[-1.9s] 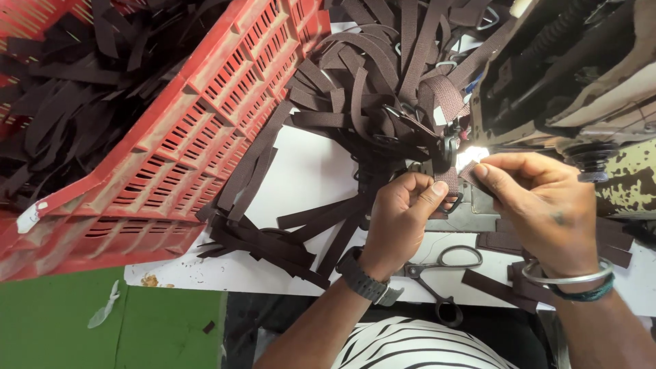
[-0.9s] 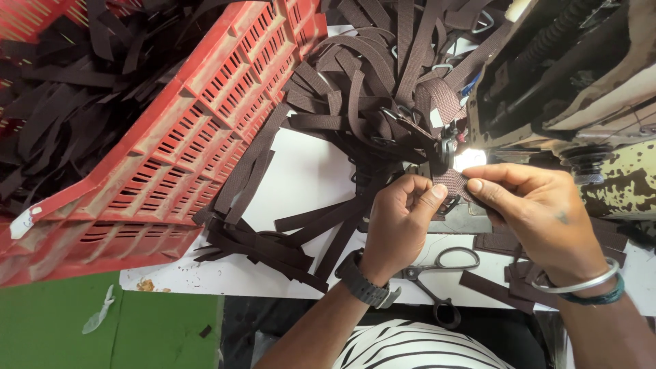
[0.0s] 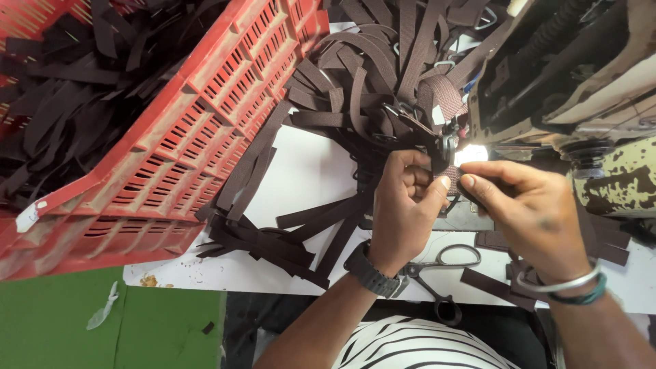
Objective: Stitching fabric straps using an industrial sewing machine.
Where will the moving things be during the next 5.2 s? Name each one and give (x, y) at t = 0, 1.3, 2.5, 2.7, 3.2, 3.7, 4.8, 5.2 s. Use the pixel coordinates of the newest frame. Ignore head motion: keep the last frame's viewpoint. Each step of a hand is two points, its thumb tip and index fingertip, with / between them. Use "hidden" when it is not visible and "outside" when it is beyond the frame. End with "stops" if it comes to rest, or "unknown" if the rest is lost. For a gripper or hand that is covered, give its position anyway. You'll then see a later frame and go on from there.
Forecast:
brown webbing loop with metal ring: (448, 189) (444, 170) (449, 157) (451, 157) (450, 128) (444, 129) (444, 123) (444, 123)
long brown webbing strap: (458, 180) (471, 171) (480, 162) (423, 127) (423, 110) (411, 127) (412, 108) (416, 114)
left hand: (442, 184)/(429, 163) (437, 158)/(441, 141) (435, 147)/(464, 124) (430, 169)/(429, 140) (435, 161)/(438, 131) (442, 222)/(435, 171) (401, 169)/(406, 164) (412, 181)/(405, 167)
right hand: (470, 186)/(465, 171) (448, 190)/(429, 192) (448, 175)/(435, 185) (472, 177)/(478, 166) (481, 153)/(483, 158) (455, 189)/(445, 190) (509, 219)/(515, 205) (512, 217)/(512, 200)

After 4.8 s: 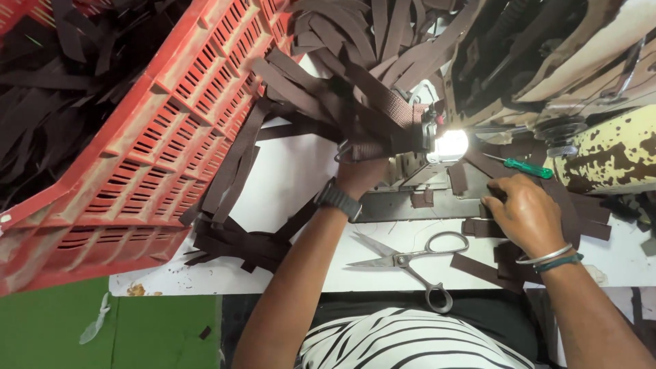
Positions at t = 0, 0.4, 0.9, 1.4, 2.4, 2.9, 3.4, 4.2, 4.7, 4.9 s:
short brown webbing strip: hidden hidden hidden (445, 212) (445, 198) (427, 206) (436, 222) (446, 210) (417, 209) (421, 210)
triangular metal ring: hidden hidden hidden hidden (484, 191) (469, 185) (460, 202) (445, 210) (433, 223) (434, 227)
left hand: (380, 161)/(385, 156) (392, 173)/(384, 159) (488, 228)/(486, 228) (416, 207)/(424, 199) (442, 207)/(434, 206) (420, 205)/(425, 184) (432, 223)/(444, 208) (445, 211)/(426, 208) (399, 190)/(391, 173) (422, 189)/(425, 177)
right hand: (489, 202)/(494, 188) (492, 200)/(491, 183) (499, 200)/(499, 190) (503, 201)/(494, 184) (500, 195)/(496, 190) (480, 198)/(465, 194) (470, 197)/(455, 189) (452, 203)/(440, 204) (454, 254)/(434, 237) (451, 239)/(445, 225)

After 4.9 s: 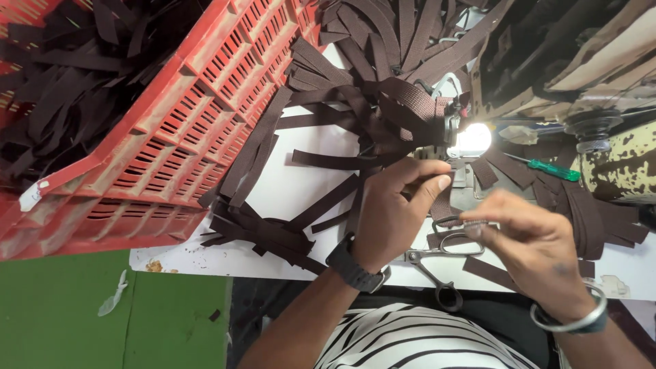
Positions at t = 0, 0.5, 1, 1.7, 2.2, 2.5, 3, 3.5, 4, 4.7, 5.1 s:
short brown webbing strip: (442, 205) (456, 202) (450, 186) (452, 162) (450, 165) (450, 165) (450, 165) (453, 168) (451, 170) stops
triangular metal ring: (452, 224) (456, 223) (453, 218) (453, 200) (452, 187) (452, 187) (453, 189) stops
long brown webbing strap: hidden hidden hidden hidden (301, 257) (307, 238) (448, 210) (510, 189) (500, 189) (486, 185) (483, 181)
left hand: (445, 184)/(448, 171) (454, 191)/(457, 170) (442, 172)/(438, 156) (434, 154)/(432, 125) (304, 269)/(315, 244) (308, 244)/(316, 230) (426, 229)/(432, 209) (456, 177)/(449, 170) (449, 177)/(451, 185) stops
right hand: (470, 236)/(465, 222) (469, 204)/(464, 203) (459, 194)/(449, 206) (459, 172)/(448, 179) (495, 200)/(485, 202) (483, 203)/(475, 204) (445, 236)/(431, 200) (524, 172)/(512, 156) (500, 165)/(495, 158) (478, 166)/(475, 159) (474, 165)/(469, 158)

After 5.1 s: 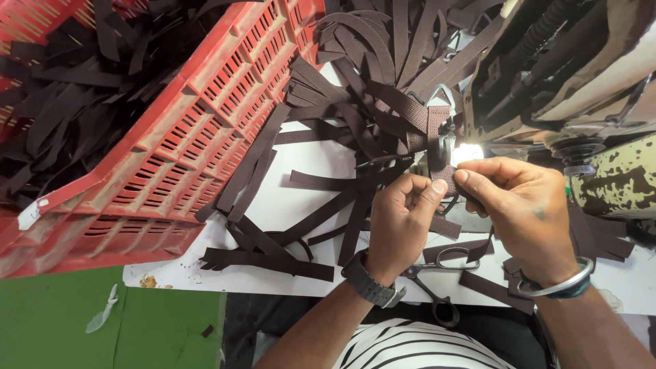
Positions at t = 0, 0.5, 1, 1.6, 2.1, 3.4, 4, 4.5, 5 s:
short brown webbing strip: (441, 184) (438, 184) (439, 186) (443, 165) (443, 156) (442, 146) (434, 135) (436, 137) (431, 130)
triangular metal ring: (448, 204) (445, 204) (440, 202) (447, 179) (446, 169) (457, 152) (438, 109) (435, 117) (435, 110)
long brown webbing strap: (474, 195) (467, 190) (462, 189) (468, 168) (471, 160) (419, 142) (403, 143) (407, 149) (400, 153)
left hand: (440, 188)/(440, 201) (440, 184)/(442, 173) (431, 180)/(433, 169) (426, 157)/(434, 139) (432, 142)/(436, 131) (417, 151)/(429, 132) (444, 215)/(430, 168) (461, 211)/(439, 160) (399, 207)/(397, 184)
right hand: (464, 179)/(460, 172) (499, 193)/(506, 205) (439, 213)/(424, 223) (444, 187)/(429, 195) (441, 170)/(429, 182) (470, 159)/(480, 161) (452, 192)/(442, 195) (449, 176)/(440, 188) (515, 193)/(523, 184)

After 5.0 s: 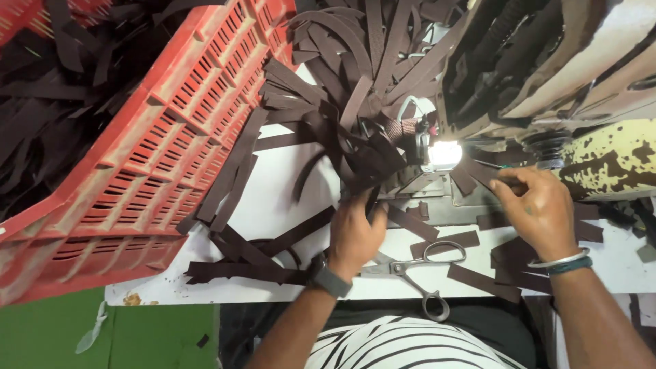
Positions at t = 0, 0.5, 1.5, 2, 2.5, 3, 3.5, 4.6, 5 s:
short brown webbing strip: (496, 220) (491, 216) (429, 226) (420, 224) (419, 220) (420, 224) (426, 223) (422, 224) (436, 222)
triangular metal ring: hidden hidden hidden hidden hidden (474, 188) (453, 210) (424, 223) (437, 242)
left hand: (383, 208)/(379, 185) (373, 195)/(374, 178) (419, 236)/(426, 230) (409, 241)/(418, 220) (407, 237)/(417, 217) (408, 240)/(417, 216) (411, 241)/(426, 212) (398, 211)/(388, 191) (419, 216)/(418, 189)
right hand: (496, 187)/(503, 177) (495, 228)/(487, 209) (546, 135)/(544, 134) unknown

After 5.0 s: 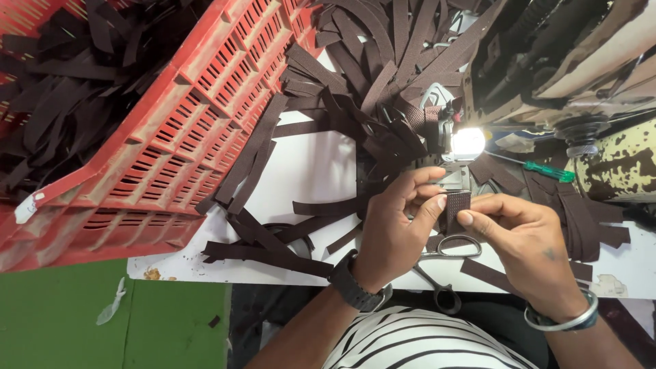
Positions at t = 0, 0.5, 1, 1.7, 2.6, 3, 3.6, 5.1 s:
short brown webbing strip: (457, 212) (455, 209) (449, 197) (445, 168) (442, 163) (446, 165) (446, 165) (446, 171)
triangular metal ring: (456, 233) (455, 232) (452, 227) (448, 194) (443, 190) (446, 186) (446, 186) (451, 192)
long brown webbing strap: hidden hidden hidden hidden hidden (263, 237) (280, 231) (471, 171)
left hand: (442, 203)/(442, 175) (448, 205)/(450, 183) (443, 186)/(443, 173) (431, 152)/(433, 134) (435, 146)/(438, 134) (349, 209)/(353, 203) (288, 217)/(299, 203) (445, 176)/(445, 184)
right hand: (469, 222)/(464, 217) (465, 218)/(461, 218) (457, 206)/(445, 218) (450, 175)/(439, 185) (445, 164)/(437, 177) (490, 177)/(471, 179) (498, 197)/(486, 201) (481, 167)/(474, 160)

